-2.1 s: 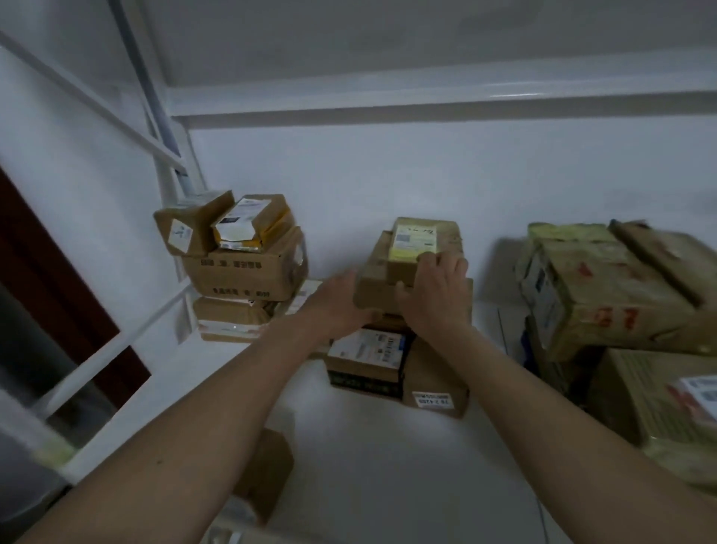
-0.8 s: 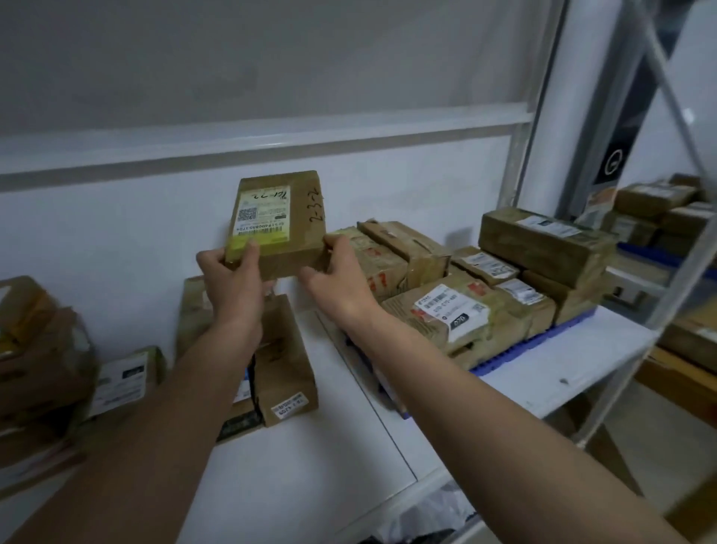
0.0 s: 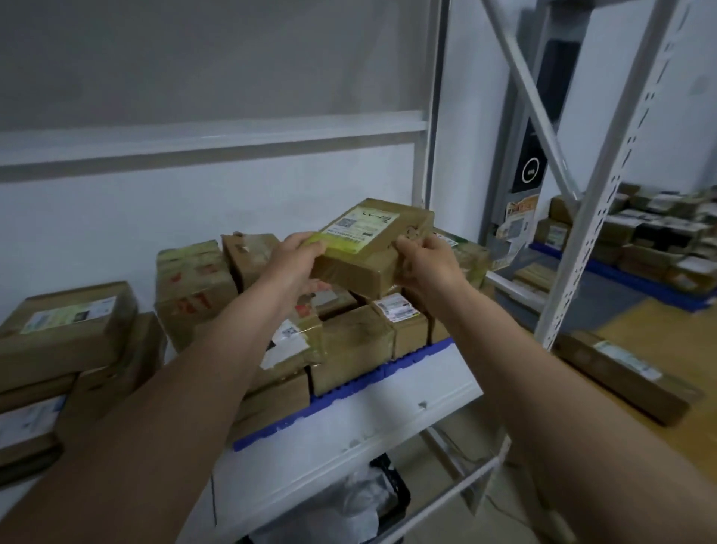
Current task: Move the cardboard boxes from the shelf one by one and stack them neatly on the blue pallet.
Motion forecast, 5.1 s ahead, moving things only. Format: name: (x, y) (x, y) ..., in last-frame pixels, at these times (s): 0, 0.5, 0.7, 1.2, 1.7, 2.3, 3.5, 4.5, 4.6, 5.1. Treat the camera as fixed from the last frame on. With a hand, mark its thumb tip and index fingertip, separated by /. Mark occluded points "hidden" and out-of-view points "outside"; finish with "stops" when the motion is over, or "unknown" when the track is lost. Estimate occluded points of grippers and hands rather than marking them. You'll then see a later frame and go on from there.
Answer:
small cardboard box with yellow label, marked 2-3-2: (367, 243) (395, 292) (393, 294) (376, 307) (373, 309) (391, 302) (382, 307) stops
wide cardboard box with yellow and white label: (67, 331) (67, 331) (67, 331) (67, 331) (67, 331) (67, 331) (67, 331) (75, 331) (82, 330) (81, 326)
left hand: (322, 244)/(322, 238) (396, 332)/(357, 267) (392, 337)/(362, 269) (362, 337)/(358, 283) (356, 342)/(355, 285) (379, 335)/(373, 281) (163, 320)/(141, 325) outside (4, 401)/outside (2, 328)/(18, 337)
right hand: (393, 242)/(396, 250) (403, 306)/(405, 306) (398, 310)/(399, 309) (400, 306)/(419, 295) (394, 305)/(410, 296) (407, 300)/(420, 297) (180, 303)/(181, 303) (58, 372)/(97, 344) (61, 359)/(100, 332) (92, 320)/(98, 319)

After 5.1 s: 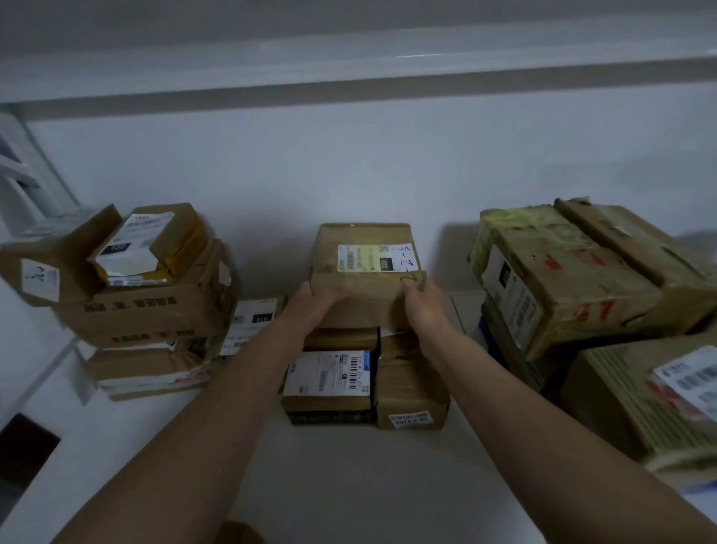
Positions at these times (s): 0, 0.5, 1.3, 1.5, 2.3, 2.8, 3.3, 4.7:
wide cardboard box with yellow and white label: (365, 273) (410, 177) outside outside (685, 268) (656, 271) (673, 275) (682, 275)
left hand: (362, 281)/(340, 281) (390, 221)/(358, 206) outside outside outside outside/(714, 273) outside outside
right hand: (408, 281)/(404, 278) (496, 222)/(499, 200) outside outside outside outside outside outside

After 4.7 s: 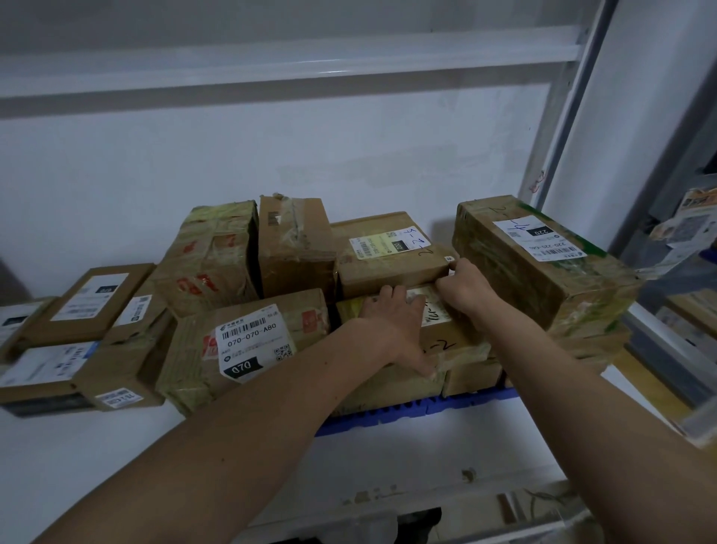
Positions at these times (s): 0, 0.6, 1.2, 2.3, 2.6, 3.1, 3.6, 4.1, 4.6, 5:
small cardboard box with yellow label, marked 2-3-2: (431, 331) (386, 325) stops
long cardboard box with green tape: (542, 262) (542, 262) (542, 262) (542, 262) (542, 262) (558, 257) (581, 254) (584, 252) (486, 271) (486, 271)
left hand: (435, 370)/(422, 297) (391, 268)/(373, 242) (356, 253)/(301, 220) (409, 249)/(384, 209) (527, 228)/(507, 245) (562, 241)/(511, 258) (568, 260)/(530, 248) (543, 243)/(526, 243) (418, 250)/(408, 231) (188, 282)/(182, 265)
right hand: (443, 282)/(446, 271) (423, 270)/(433, 260) (428, 262)/(433, 260) (440, 239)/(443, 230) (553, 215)/(565, 206) (612, 233)/(569, 268) (611, 235)/(578, 256) (577, 235)/(584, 232) (435, 248)/(435, 223) (180, 268)/(196, 234)

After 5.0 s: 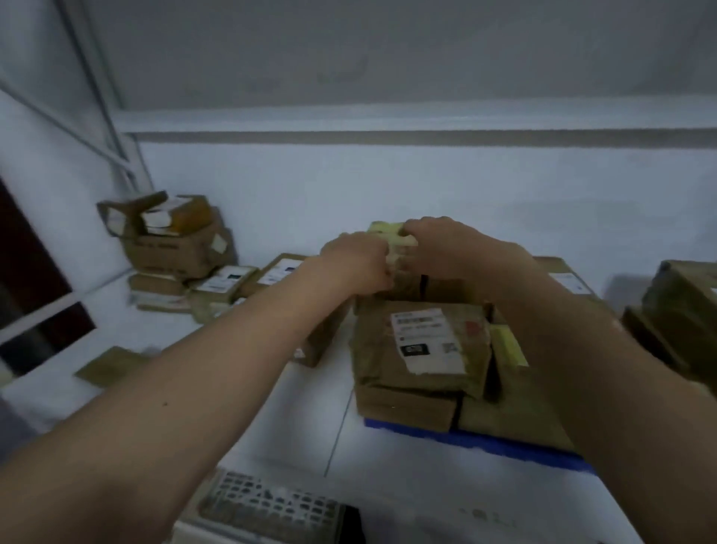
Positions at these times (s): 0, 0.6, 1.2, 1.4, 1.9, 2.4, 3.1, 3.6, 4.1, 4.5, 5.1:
narrow cardboard box with two white stickers: (319, 334) (319, 334) (296, 304) (307, 303) (301, 281) (263, 210) (672, 260) (695, 323) (671, 333) (675, 343) (661, 341)
left hand: (390, 273)/(381, 261) (178, 375)/(182, 344) (271, 335)/(269, 317) (292, 321)/(283, 315) (293, 311)/(277, 293) (235, 258)/(231, 225) outside/(654, 247) outside outside/(701, 315) outside/(680, 313) outside/(673, 310)
right hand: (391, 261)/(399, 240) (200, 363)/(227, 337) (275, 317)/(303, 319) (297, 319)/(307, 328) (298, 302)/(312, 295) (254, 248)/(298, 209) outside outside outside outside outside

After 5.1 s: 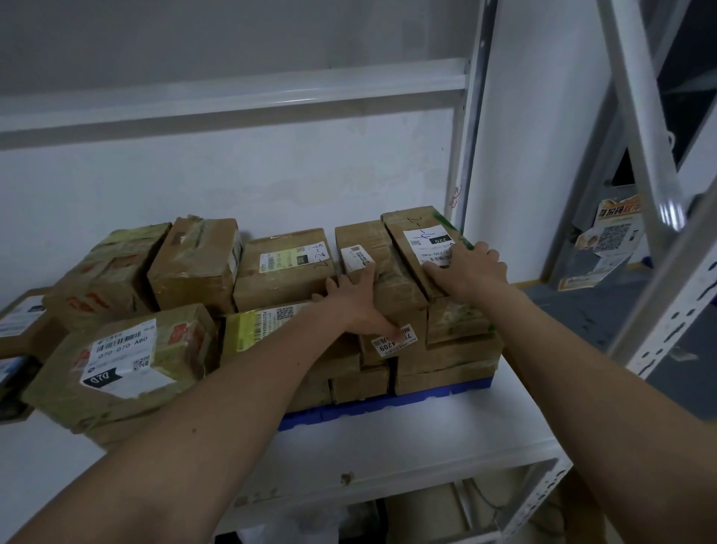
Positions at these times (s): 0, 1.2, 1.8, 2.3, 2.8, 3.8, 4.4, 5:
brown cardboard box with white 070 label: (27, 320) (27, 320) (27, 320) (27, 320) (28, 322) outside (28, 202) (213, 210)
left hand: (402, 337)/(370, 260) outside outside outside outside outside outside (141, 308)/(118, 195)
right hand: (424, 261)/(454, 251) outside outside outside outside/(12, 338) outside outside (179, 241)/(216, 237)

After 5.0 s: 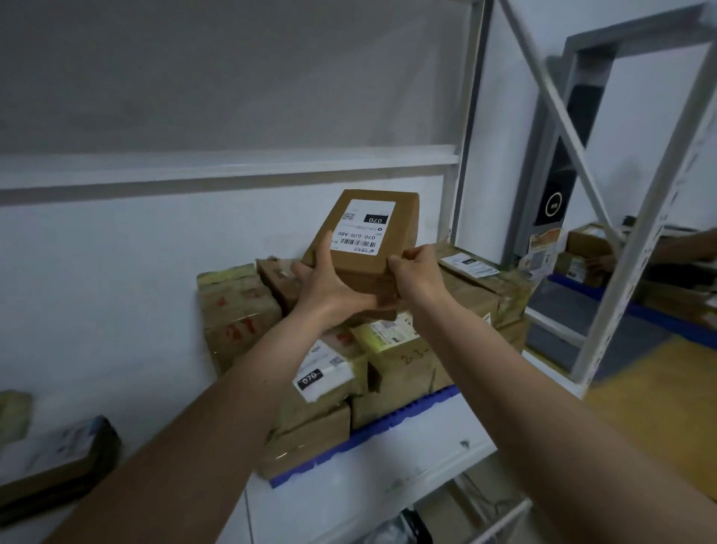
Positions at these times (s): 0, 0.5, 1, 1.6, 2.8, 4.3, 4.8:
brown cardboard box with white 070 label: (365, 241) (417, 240) (437, 244) (431, 245) hidden hidden hidden
small taped cardboard box with white label: (11, 415) (11, 415) (11, 415) (11, 415) (11, 415) outside (26, 429)
left hand: (397, 298)/(332, 229) (444, 265)/(406, 229) (432, 255)/(418, 220) (428, 257)/(402, 218) (211, 374)/(168, 346) outside outside
right hand: (388, 257)/(400, 255) (443, 251)/(446, 252) (478, 217)/(490, 226) (472, 220)/(484, 228) (222, 353)/(197, 309) outside outside/(24, 429)

